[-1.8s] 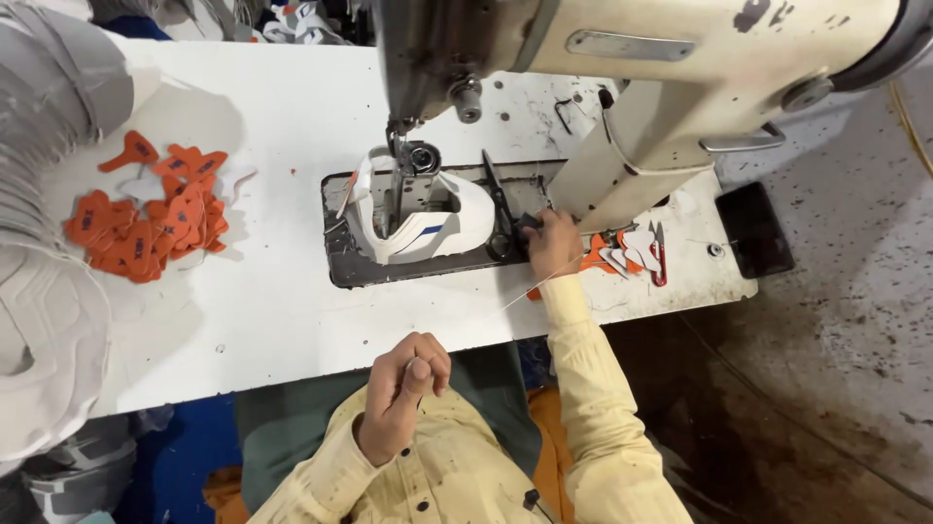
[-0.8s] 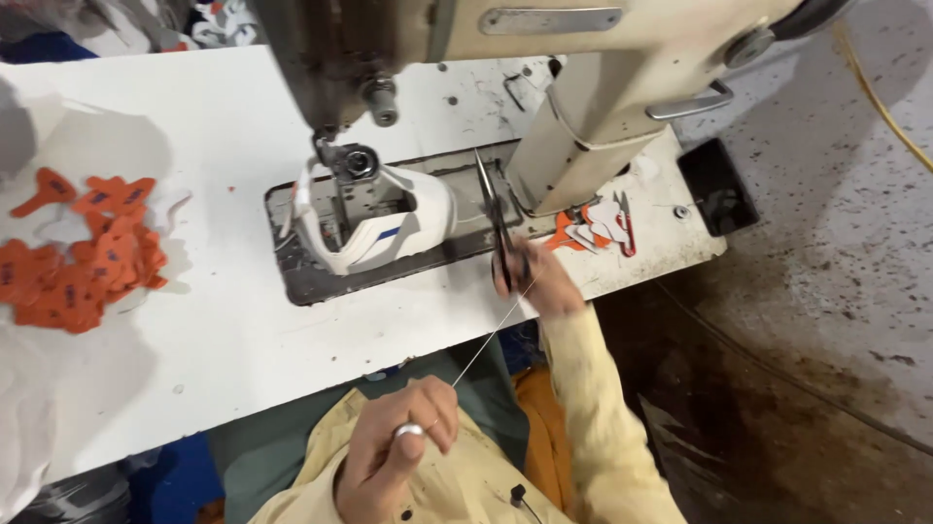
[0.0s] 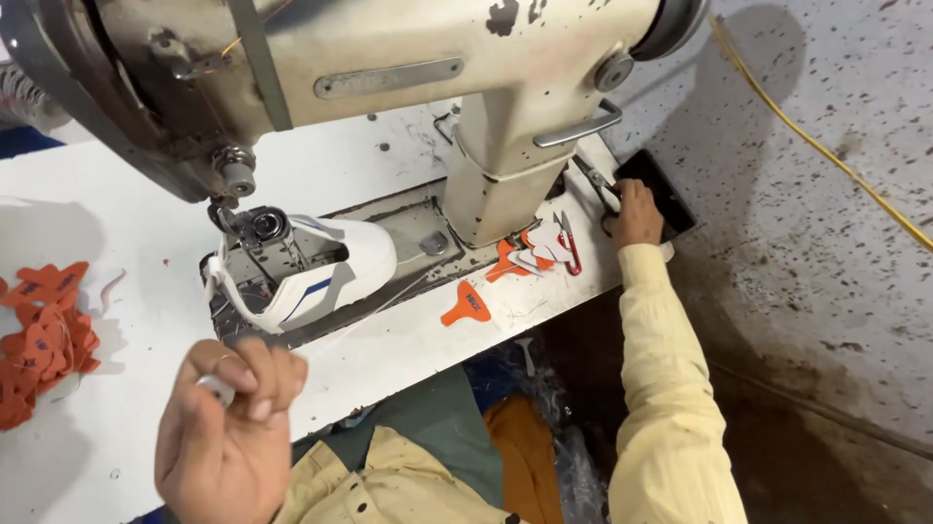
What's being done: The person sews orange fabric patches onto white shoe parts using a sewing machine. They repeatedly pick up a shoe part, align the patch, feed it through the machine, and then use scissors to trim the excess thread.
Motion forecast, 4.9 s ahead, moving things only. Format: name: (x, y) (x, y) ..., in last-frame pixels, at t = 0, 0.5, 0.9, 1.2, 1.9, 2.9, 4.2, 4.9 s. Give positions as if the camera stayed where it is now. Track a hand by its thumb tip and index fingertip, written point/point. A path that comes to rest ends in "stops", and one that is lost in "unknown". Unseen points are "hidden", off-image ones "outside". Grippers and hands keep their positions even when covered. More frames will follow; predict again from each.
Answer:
black scissors: (601, 186) (599, 174) (623, 174) (469, 293) (312, 284) (312, 284) (425, 253) (356, 320)
small metal bobbin with white thread: (214, 389) (251, 415) (269, 427) (279, 434) (265, 378) (231, 225) (237, 233) (237, 233)
left hand: (166, 412)/(237, 419) (262, 388)/(285, 420) (269, 410)/(290, 436) (264, 414)/(301, 431) (302, 371)/(278, 350) (287, 410)/(314, 408) (255, 476)/(265, 470) outside
right hand: (607, 223)/(617, 190) (618, 193)/(617, 178) (620, 198)/(624, 182) (471, 291)/(478, 285) (325, 344)/(325, 338) (282, 229)/(266, 218) (439, 281)/(446, 255) (360, 373)/(362, 348)

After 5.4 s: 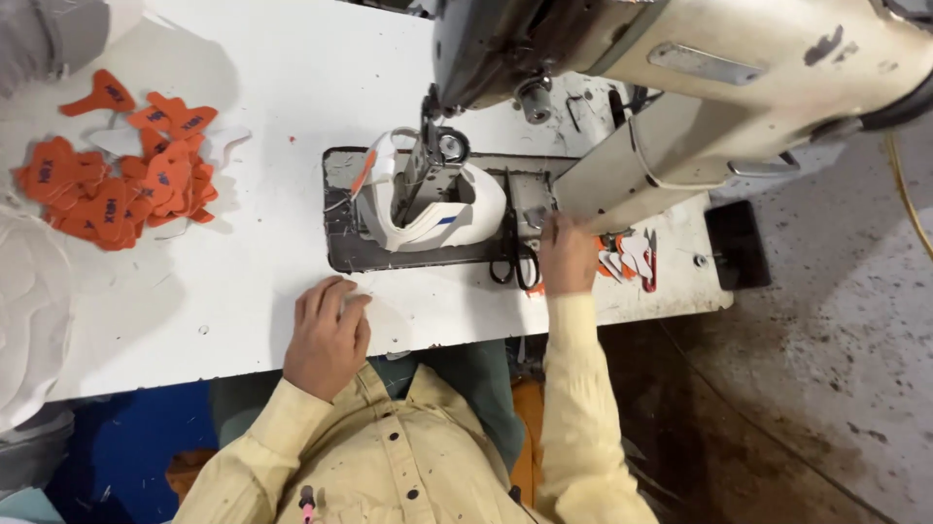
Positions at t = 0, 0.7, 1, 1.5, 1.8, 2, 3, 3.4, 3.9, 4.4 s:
white and grey shoe upper with orange patch and blue stripe: (430, 201) (430, 201) (430, 201) (430, 201) (430, 201) (430, 201) (389, 228) (392, 234) (395, 228) (413, 224)
small metal bobbin cover: (538, 217) (545, 176) (478, 144) (478, 139) (467, 151) stops
left hand: (363, 320)/(366, 302) (365, 318)/(367, 300) (361, 315)/(364, 295) (367, 318)/(366, 299) (367, 319)/(365, 300) (374, 320)/(365, 301) (370, 211)/(381, 200) (393, 238)/(391, 214) (401, 244)/(393, 218) (402, 233)/(400, 223)
right hand: (536, 222)/(542, 215) (556, 175)/(552, 150) (502, 141)/(496, 132) (491, 130)/(480, 122) (508, 119)/(497, 115) (510, 88)/(504, 77) (416, 261)/(445, 223) (431, 236)/(428, 243) (414, 243)/(420, 249) (437, 239)/(438, 241)

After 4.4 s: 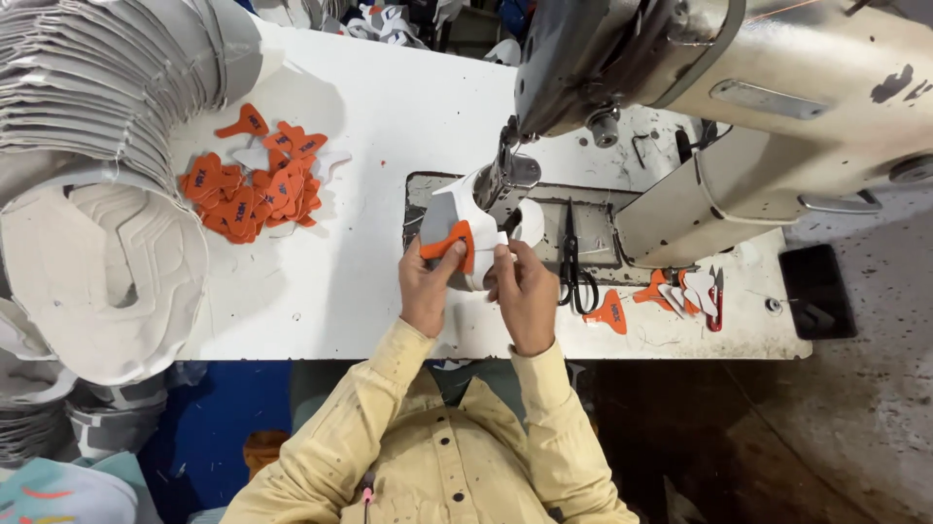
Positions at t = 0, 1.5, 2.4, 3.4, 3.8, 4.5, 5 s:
white and grey shoe upper with orange patch and blue stripe: (469, 231) (507, 177) (499, 165) (498, 167) (496, 169) (500, 163) (493, 168)
left hand: (457, 242)/(456, 233) (504, 166)/(486, 112) (496, 150)/(535, 93) (498, 146)/(526, 75) (495, 146)/(522, 78) (496, 146)/(529, 112) (496, 141)/(536, 107)
right hand: (490, 248)/(490, 251) (548, 116)/(541, 99) (535, 192)/(521, 153) (538, 209)/(531, 153) (540, 206)/(530, 154) (527, 202)/(526, 151) (521, 198)/(526, 149)

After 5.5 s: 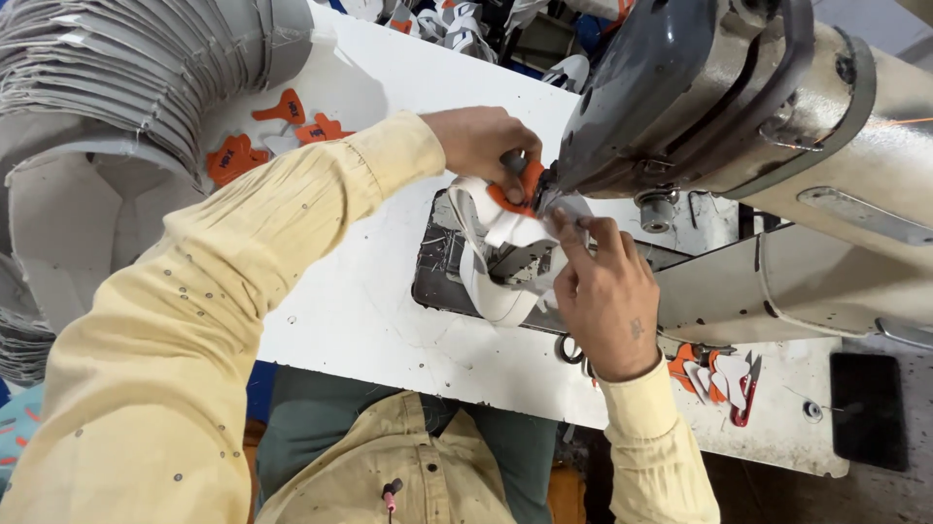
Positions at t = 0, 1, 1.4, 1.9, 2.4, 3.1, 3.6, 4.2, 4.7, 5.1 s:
white and grey shoe upper with orange patch and blue stripe: (510, 233) (507, 235) (506, 238) (521, 243) (521, 233) (513, 248) (512, 248) (515, 242) (522, 249) (511, 251)
left hand: (514, 202)/(523, 179) (512, 199)/(516, 168) (514, 199)/(511, 167) (520, 251)/(508, 216) (517, 230)/(509, 202) (515, 244)/(495, 214) (518, 223)/(498, 199) (503, 229)/(481, 209) (467, 196)/(480, 168) (474, 267)/(479, 263)
right hand: (575, 267)/(560, 210) (572, 268)/(559, 215) (577, 268)/(555, 212) (594, 204)/(586, 190) (563, 189)/(563, 179) (507, 321)/(509, 293) (533, 297)/(537, 266) (564, 285)/(554, 247) (564, 275)/(561, 245) (545, 293)/(559, 250)

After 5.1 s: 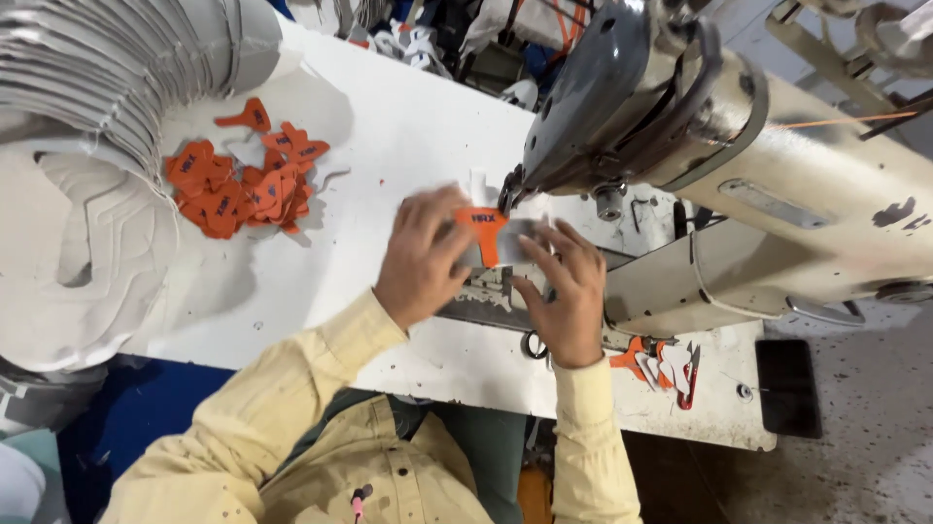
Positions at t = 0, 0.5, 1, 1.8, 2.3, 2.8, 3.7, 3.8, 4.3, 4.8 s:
white and grey shoe upper with orange patch and blue stripe: (491, 233) (490, 241) (491, 233) (506, 207) (510, 208) (473, 200) stops
white and grey shoe upper with pull tab: (73, 259) (73, 259) (73, 259) (73, 259) (73, 259) outside (423, 324) (433, 328) (402, 308) (402, 313)
left hand: (456, 252)/(461, 246) (474, 284)/(478, 251) (494, 283)/(494, 245) (471, 213)/(480, 200) (480, 214)/(485, 201) (196, 304)/(161, 288) (363, 268)/(353, 252) (404, 284)/(382, 255) (457, 332)/(441, 287) (442, 349)/(432, 335)
right hand: (521, 274)/(532, 232) (538, 249)/(526, 232) (546, 234)/(527, 219) (662, 280)/(668, 245) (745, 313)/(785, 303) (608, 365)/(611, 350) (503, 361)/(505, 341) (495, 360)/(507, 332) (493, 352)/(483, 323) (484, 347)/(478, 327)

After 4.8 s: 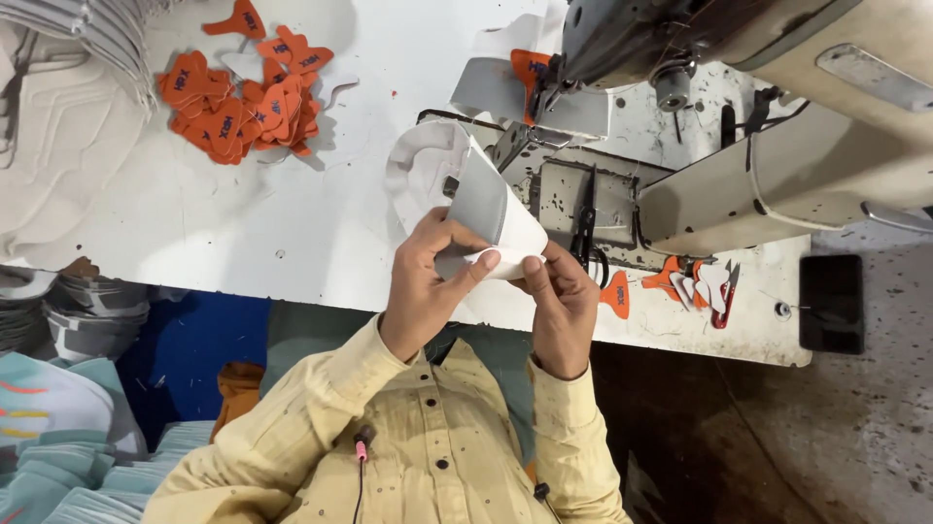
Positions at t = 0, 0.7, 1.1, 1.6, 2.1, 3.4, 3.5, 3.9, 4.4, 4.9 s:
white and grey shoe upper with pull tab: (466, 201) (459, 200) (456, 202) (456, 217) (462, 223) (454, 200) (451, 200) (449, 199) (442, 203) (419, 246)
orange HRX patch: hidden hidden hidden hidden (309, 55) (468, 230) (468, 231) (469, 233) (463, 243) (434, 277)
left hand: (491, 259)/(480, 244) (480, 255)/(470, 256) (483, 245)/(447, 254) (428, 212)/(416, 204) (325, 75)/(325, 59) (459, 227)/(454, 229) (459, 228)/(455, 230) (463, 230)/(448, 236) (460, 244)/(438, 244) (424, 270)/(423, 256)
right hand: (533, 258)/(524, 240) (531, 255)/(518, 235) (531, 255)/(514, 238) (512, 255)/(521, 246) (524, 262)/(529, 251) (503, 234)/(507, 221) (501, 233)/(506, 221) (499, 236)/(506, 222) (483, 250)/(498, 233) (497, 303)/(493, 270)

